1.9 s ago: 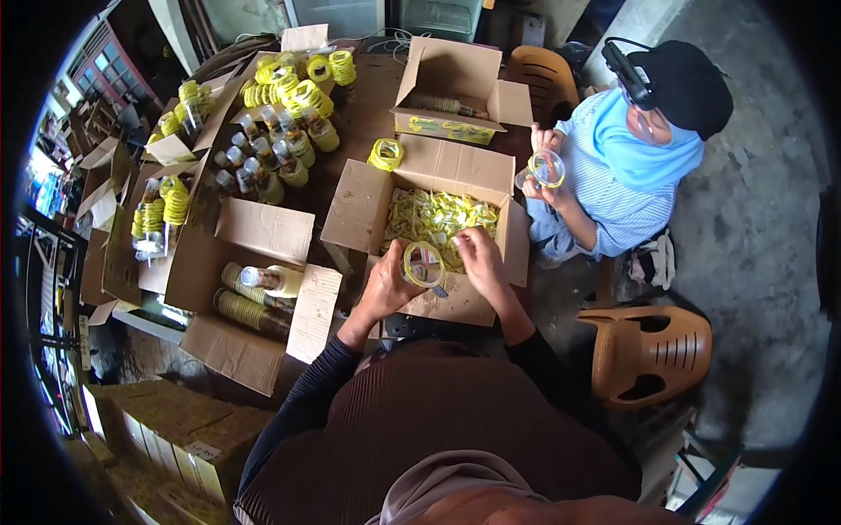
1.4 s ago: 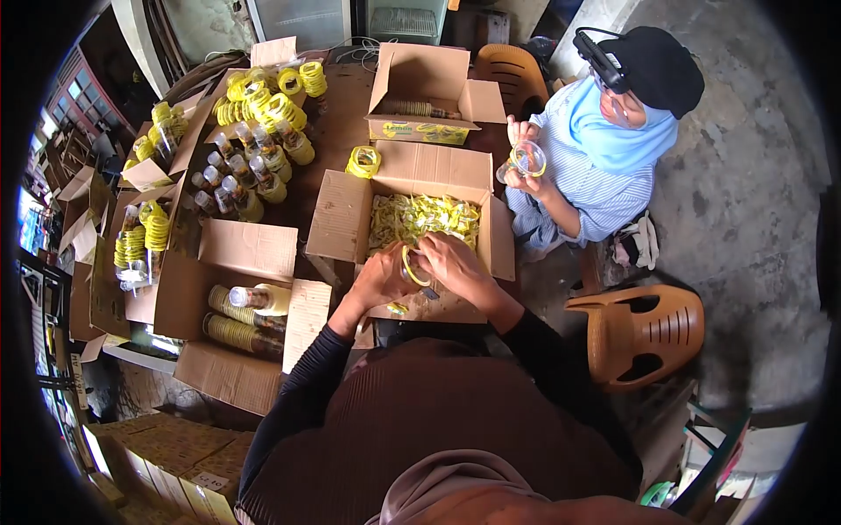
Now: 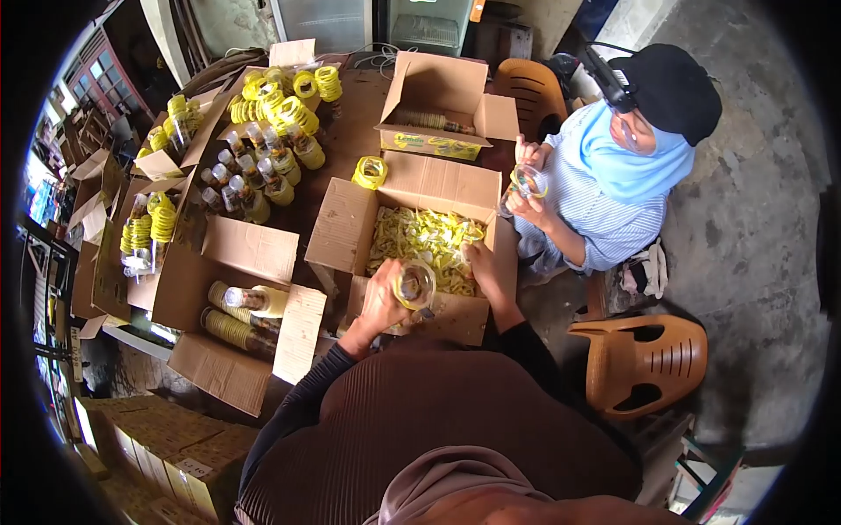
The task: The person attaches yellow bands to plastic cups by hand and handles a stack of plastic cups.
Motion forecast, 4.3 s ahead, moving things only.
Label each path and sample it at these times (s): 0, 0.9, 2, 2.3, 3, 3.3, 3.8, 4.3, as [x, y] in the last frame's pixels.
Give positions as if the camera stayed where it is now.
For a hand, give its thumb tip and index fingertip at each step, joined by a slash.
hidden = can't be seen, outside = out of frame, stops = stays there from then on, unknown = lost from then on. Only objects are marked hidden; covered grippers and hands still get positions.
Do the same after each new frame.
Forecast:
clear plastic cup with yellow rim: [414, 285] [389, 261] [369, 263] [350, 264] [353, 285] [373, 292] [379, 291] [390, 281]
small flat metal blade: [427, 312] [427, 312] hidden hidden [432, 296] [428, 285] [398, 296] hidden
left hand: [419, 288]/[411, 268] [404, 281]/[388, 241] [366, 266]/[362, 264] [356, 264]/[349, 258] [348, 278]/[343, 275] [367, 292]/[361, 287] [384, 292]/[382, 287] [394, 277]/[393, 273]
right hand: [463, 243]/[467, 251] [430, 273]/[432, 263] [442, 286]/[443, 284] [413, 317]/[415, 313] [436, 302]/[439, 297] [432, 292]/[434, 284] [409, 301]/[408, 296] [410, 287]/[413, 282]

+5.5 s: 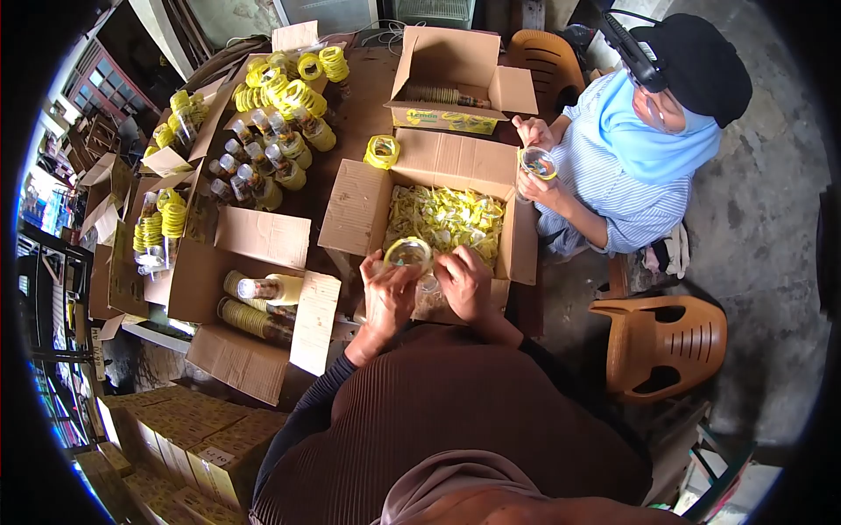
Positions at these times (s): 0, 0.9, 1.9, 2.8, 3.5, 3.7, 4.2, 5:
clear plastic cup with yellow rim: [413, 265] [412, 263] [423, 266] [432, 255] [427, 245] [425, 251] [423, 257] [392, 267]
small flat metal blade: hidden [435, 261] hidden hidden [453, 244] [457, 248] [464, 245] [441, 275]
left hand: [414, 270]/[417, 266] [413, 274]/[414, 268] [424, 265]/[420, 260] [436, 256]/[437, 251] [431, 264]/[433, 243] [431, 268]/[407, 219] [424, 273]/[419, 230] [380, 260]/[403, 231]
right hand: [438, 262]/[439, 256] [443, 269]/[444, 264] [442, 278]/[444, 273] [463, 241]/[466, 239] [455, 250]/[454, 243] [458, 254]/[459, 249] [471, 249]/[474, 242] [454, 272]/[457, 264]

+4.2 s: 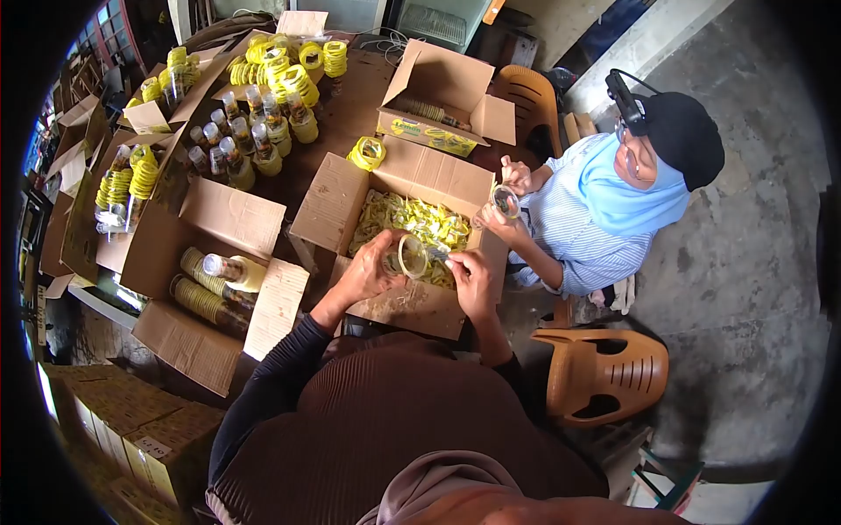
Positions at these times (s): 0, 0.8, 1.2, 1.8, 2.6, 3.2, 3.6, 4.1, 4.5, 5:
clear plastic cup with yellow rim: [405, 259] [374, 264] [381, 281] [399, 281] [385, 299] [381, 304] [377, 270] [403, 269] [408, 273] [415, 276]
small flat metal blade: [439, 255] [406, 283] hidden hidden [424, 297] [417, 281] [445, 263] [469, 275] hidden hidden
left hand: [403, 274]/[405, 232] [367, 255]/[387, 231] [380, 279]/[402, 261] [404, 297]/[403, 255] [394, 291]/[375, 267] [376, 285]/[373, 279] [384, 276]/[386, 266] [411, 274]/[416, 261] [415, 277]/[419, 267] [415, 277]/[415, 270]
right hand: [448, 258]/[452, 252] [421, 280]/[425, 273] [412, 278]/[409, 272] [425, 277]/[426, 272] [430, 260]/[428, 252] [405, 280]/[410, 273] [419, 267]/[421, 258] [428, 276]/[438, 274] [437, 263]/[443, 258] [434, 270]/[442, 265]

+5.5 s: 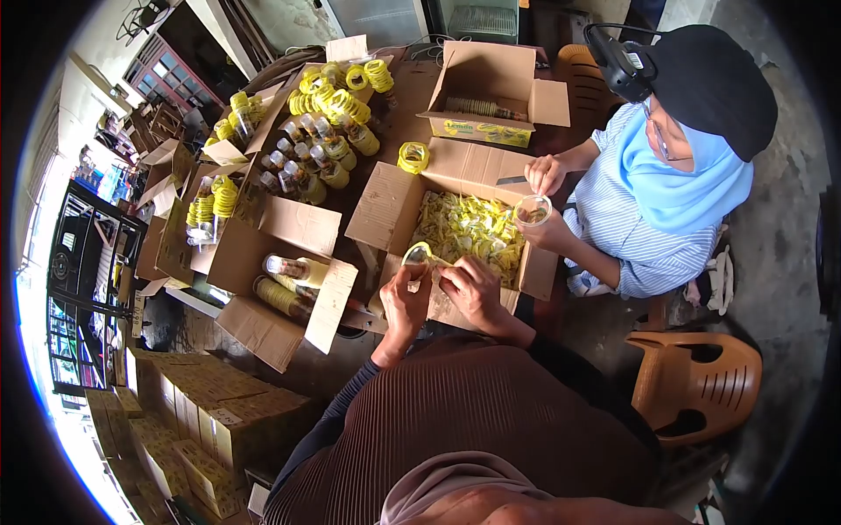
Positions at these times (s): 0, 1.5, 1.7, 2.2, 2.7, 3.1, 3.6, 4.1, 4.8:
clear plastic cup with yellow rim: [419, 264] [423, 264] [431, 267] [425, 267] [423, 262] [426, 265] [438, 271] [439, 269] [428, 266]
small flat metal blade: hidden hidden hidden hidden [443, 256] hidden hidden hidden [464, 295]
left hand: [429, 268]/[420, 266] [429, 266]/[423, 264] [435, 272]/[431, 268] [432, 269]/[427, 266] [433, 269]/[425, 264] [430, 269]/[423, 264] [434, 276]/[433, 273] [433, 275]/[434, 272] [423, 284]/[427, 280]
right hand: [443, 275]/[444, 269] [446, 269]/[449, 264] [452, 261]/[455, 255] [445, 265]/[448, 262] [447, 271]/[450, 266] [447, 269]/[451, 267] [455, 257]/[458, 255] [458, 258]/[463, 256] [450, 263]/[448, 263]

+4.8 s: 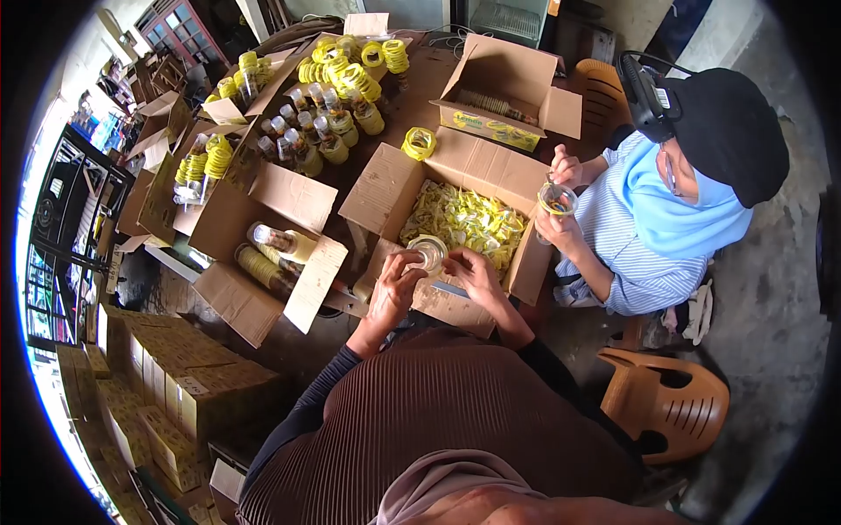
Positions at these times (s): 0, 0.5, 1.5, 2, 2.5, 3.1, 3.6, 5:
clear plastic cup with yellow rim: [426, 257] [421, 269] [414, 283] [358, 263] [259, 239] hidden hidden [266, 236]
left hand: [417, 275]/[423, 271] [427, 287]/[412, 256] [424, 299]/[403, 271] [357, 277]/[347, 252] [244, 248]/[242, 228] [283, 238]/[285, 230] [279, 219]/[277, 207] [271, 304]/[268, 299]
right hand: [447, 257]/[443, 256] [445, 266]/[445, 271] [428, 276]/[433, 276] [454, 245]/[455, 247] [395, 269]/[401, 268] [409, 311]/[415, 313] [419, 277]/[426, 278] [421, 146]/[423, 137]

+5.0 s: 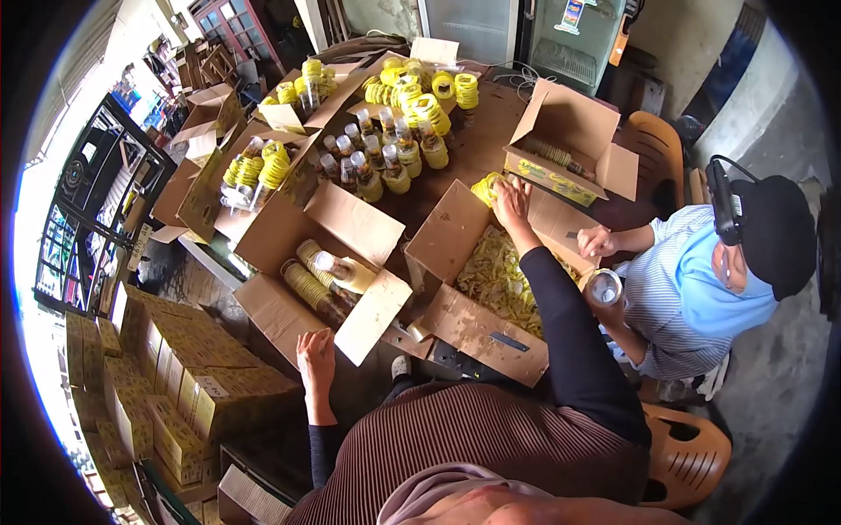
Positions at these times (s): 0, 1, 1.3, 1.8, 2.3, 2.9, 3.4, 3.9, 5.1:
clear plastic cup with yellow rim: [490, 189] [462, 287] [481, 319] [475, 342] [481, 346] [477, 334] [483, 335] [501, 340] [492, 346]
left hand: [329, 335]/[326, 330] [455, 308]/[463, 263] [474, 336]/[488, 295] [469, 371]/[495, 327] [480, 369]/[485, 342] [480, 354]/[469, 317] [489, 352]/[484, 318] [499, 361]/[507, 330] [487, 355]/[487, 330]
right hand: [494, 194]/[497, 186] [461, 305]/[472, 293] [499, 322]/[517, 316] [481, 338]/[495, 329] [483, 331]/[494, 325] [531, 291]/[536, 294] [530, 294]/[533, 281] [509, 327]/[518, 319] [520, 289]/[519, 290]

